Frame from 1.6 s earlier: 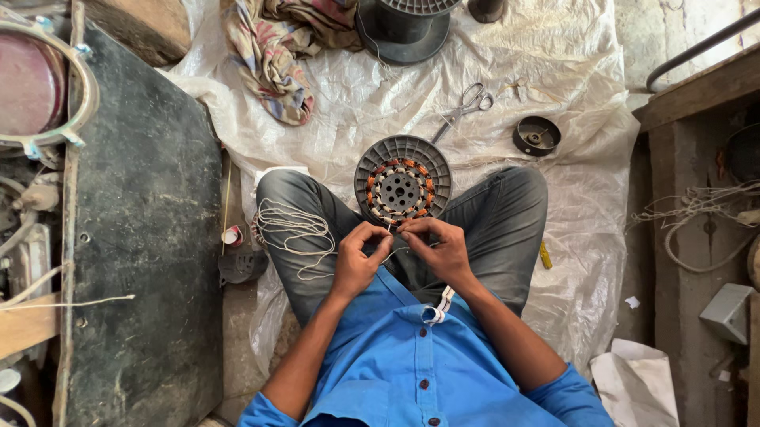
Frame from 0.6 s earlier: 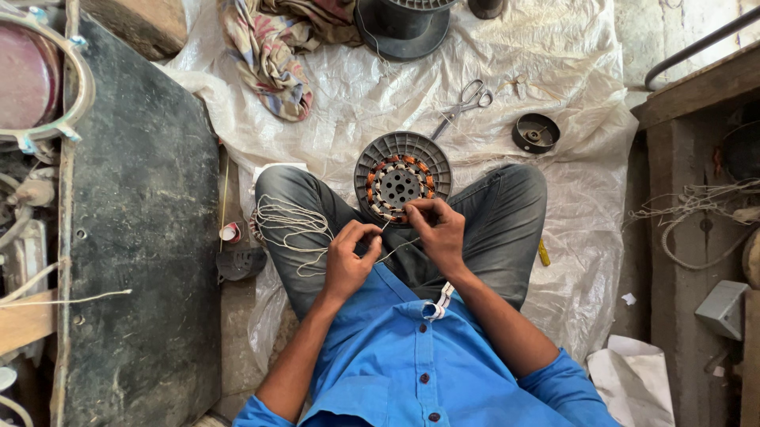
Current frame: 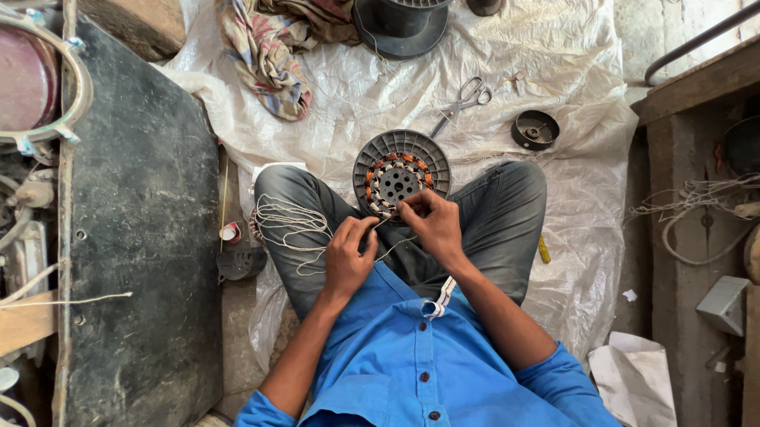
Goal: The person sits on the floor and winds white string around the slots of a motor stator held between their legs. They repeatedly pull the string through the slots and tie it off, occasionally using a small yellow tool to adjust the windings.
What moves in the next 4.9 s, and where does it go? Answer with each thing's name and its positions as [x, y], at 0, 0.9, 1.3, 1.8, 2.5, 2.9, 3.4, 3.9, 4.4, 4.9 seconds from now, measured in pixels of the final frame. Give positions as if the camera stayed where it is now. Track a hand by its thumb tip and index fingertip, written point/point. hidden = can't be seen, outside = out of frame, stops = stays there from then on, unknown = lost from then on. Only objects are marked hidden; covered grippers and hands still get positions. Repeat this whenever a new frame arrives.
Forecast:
white string: [311, 230] [309, 231] [309, 231] [324, 244] [381, 230] [391, 233] [384, 229] [403, 218] [434, 212] [422, 223]
left hand: [374, 233]/[376, 220] [380, 225]/[376, 220] [380, 228]/[375, 224] [398, 250]/[400, 250] [372, 243]/[386, 248] [394, 251]/[400, 253] [388, 250]/[389, 248] [377, 247]/[378, 247] [375, 251]/[376, 249] [386, 257]/[389, 253]
right hand: [401, 205]/[405, 204] [397, 212]/[398, 204] [397, 212]/[398, 203] [384, 345]/[369, 333] [686, 199]/[666, 181] [440, 269]/[435, 250] [511, 213]/[514, 179] [663, 164]/[673, 160] [576, 191]/[570, 180] [489, 240]/[465, 237]

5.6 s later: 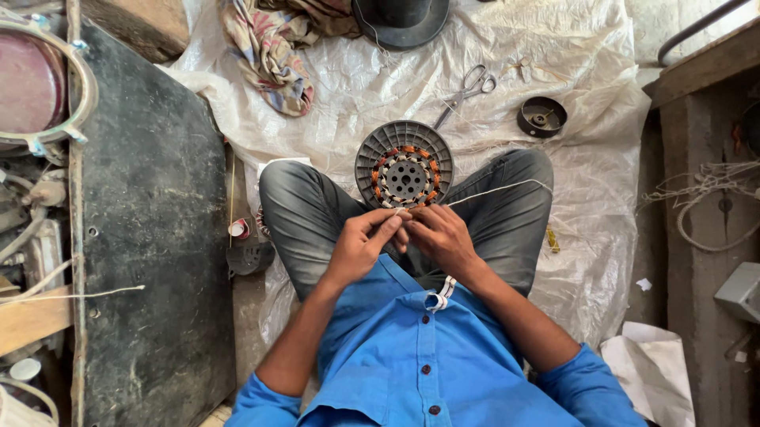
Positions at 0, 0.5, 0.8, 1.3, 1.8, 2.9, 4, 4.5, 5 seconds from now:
white string: [457, 202] [457, 208] [454, 208] [454, 204] [472, 202] [446, 210] [455, 228] [455, 235] [434, 231]
left hand: [398, 220]/[411, 217] [401, 197]/[401, 187] [399, 217]/[410, 204] [400, 215]/[402, 205] [404, 214]/[403, 204] [404, 213]/[403, 199] [392, 213]/[393, 203] [393, 210]/[393, 198] [398, 254]/[398, 244]
right hand: [406, 235]/[403, 222] [417, 224]/[416, 215] [418, 225]/[417, 218] [414, 229]/[416, 223] [414, 197]/[415, 193] [488, 217]/[483, 215] [401, 241]/[393, 234] [395, 256]/[393, 248] [476, 222]/[473, 215]

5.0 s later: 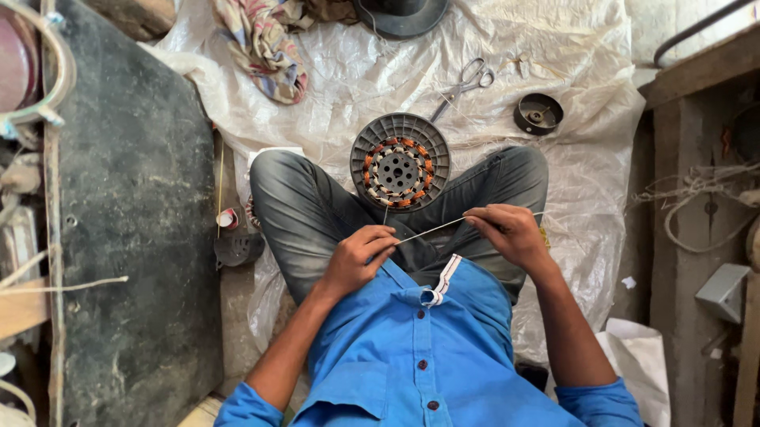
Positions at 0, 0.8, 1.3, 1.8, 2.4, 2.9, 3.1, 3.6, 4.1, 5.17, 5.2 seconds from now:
white string: [430, 231] [408, 206] [390, 226] [398, 232] [376, 207] [388, 211] [371, 221] [363, 222] [368, 215] [320, 221] [320, 222]
left hand: [393, 254]/[394, 244] [291, 236]/[292, 226] [326, 250]/[350, 228] [400, 259]/[393, 210] [274, 200]/[287, 204] [350, 221]/[339, 198] [412, 267]/[415, 258] [340, 218]/[314, 189] [347, 218]/[353, 217] [390, 247]/[389, 247] [388, 246]/[387, 248]
right hand: [472, 222]/[469, 214] [529, 168]/[533, 167] [438, 231]/[434, 222] [415, 238]/[414, 229] [474, 222]/[473, 217] [459, 237]/[457, 230] [421, 259]/[418, 253] [438, 235]/[436, 230] [451, 235]/[449, 224] [420, 250]/[414, 242] [420, 252]/[414, 241]

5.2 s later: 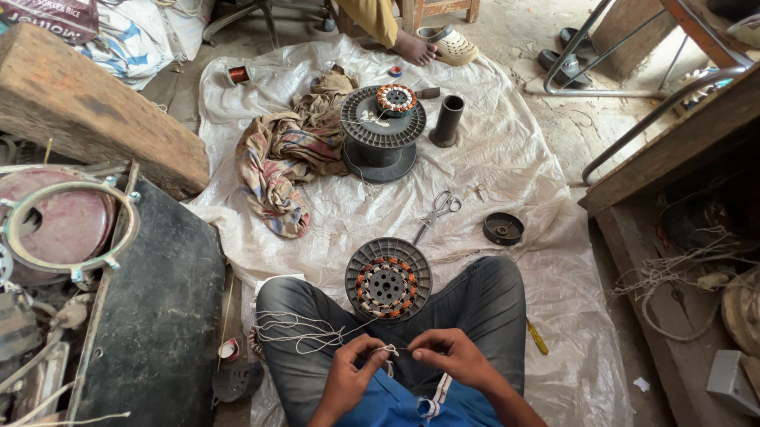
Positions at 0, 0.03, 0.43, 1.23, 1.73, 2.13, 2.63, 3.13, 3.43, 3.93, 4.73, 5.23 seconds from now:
left hand: [388, 353]/[388, 355] [386, 353]/[386, 356] [354, 342]/[360, 340] [409, 362]/[411, 350] [378, 352]/[383, 361] [398, 344]/[414, 359] [405, 365]/[409, 350] [391, 355]/[396, 352] [391, 333]/[391, 333] [381, 331]/[368, 319] [388, 335]/[386, 324] [397, 365]/[395, 361]
right hand: [418, 355]/[411, 348] [417, 357]/[411, 347] [445, 327]/[445, 326] [412, 359]/[411, 352] [450, 310]/[453, 311] [410, 338]/[400, 336] [422, 317]/[420, 307] [411, 340]/[410, 329] [411, 327]/[407, 321] [402, 303]/[401, 298] [391, 310]/[392, 301] outside

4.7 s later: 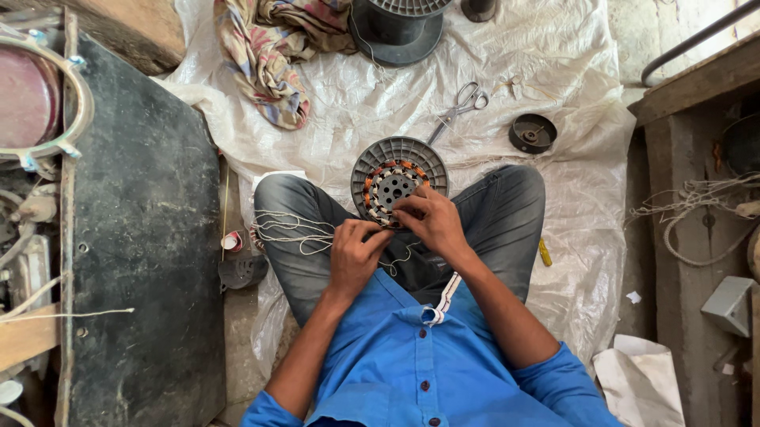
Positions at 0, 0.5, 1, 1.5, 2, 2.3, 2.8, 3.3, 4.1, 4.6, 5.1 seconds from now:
white string: [316, 236] [330, 234] [337, 237] [381, 232] [392, 221] [389, 231] [394, 225] [387, 222] [443, 209] [409, 236] [427, 228]
left hand: [389, 241]/[389, 229] [396, 270]/[395, 266] [392, 294]/[399, 278] [379, 250]/[389, 251] [383, 256]/[382, 250] [394, 259]/[392, 252] [375, 255]/[375, 249] [380, 258]/[385, 248] [380, 259]/[382, 254] [386, 263]/[385, 255] [389, 239]/[392, 232]
right hand: [395, 214]/[397, 205] [384, 340]/[367, 333] [418, 266]/[401, 258] [494, 210]/[507, 190] [664, 165]/[667, 168] [426, 257]/[427, 240] [598, 189]/[618, 186] [507, 215]/[501, 214] [607, 179]/[592, 175] [430, 257]/[424, 251] [464, 224]/[466, 211]

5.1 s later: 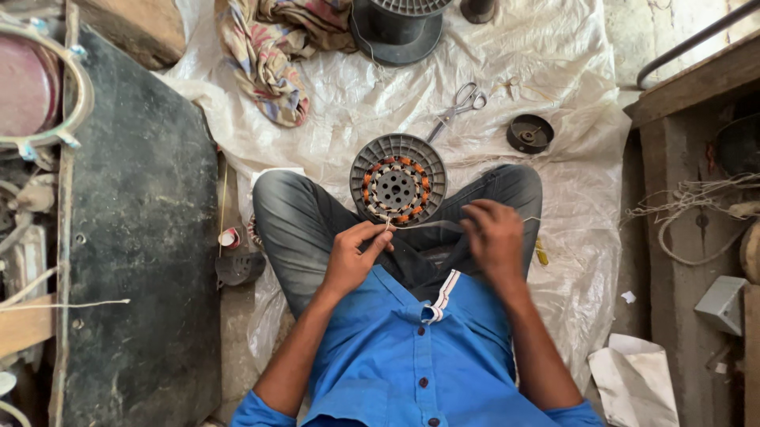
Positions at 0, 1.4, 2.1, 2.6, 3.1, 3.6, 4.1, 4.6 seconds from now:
white string: [427, 224] [404, 198] [413, 234] [438, 212] [445, 256] [457, 248] [456, 239] [465, 238]
left hand: [390, 234]/[393, 227] [384, 215]/[385, 207] stops
right hand: [464, 222]/[466, 208] [397, 206]/[400, 202] [409, 248]/[413, 231] [483, 215]/[493, 192] [387, 269]/[380, 260] [397, 259]/[392, 254] [388, 254]/[391, 257] [387, 256]/[392, 255]

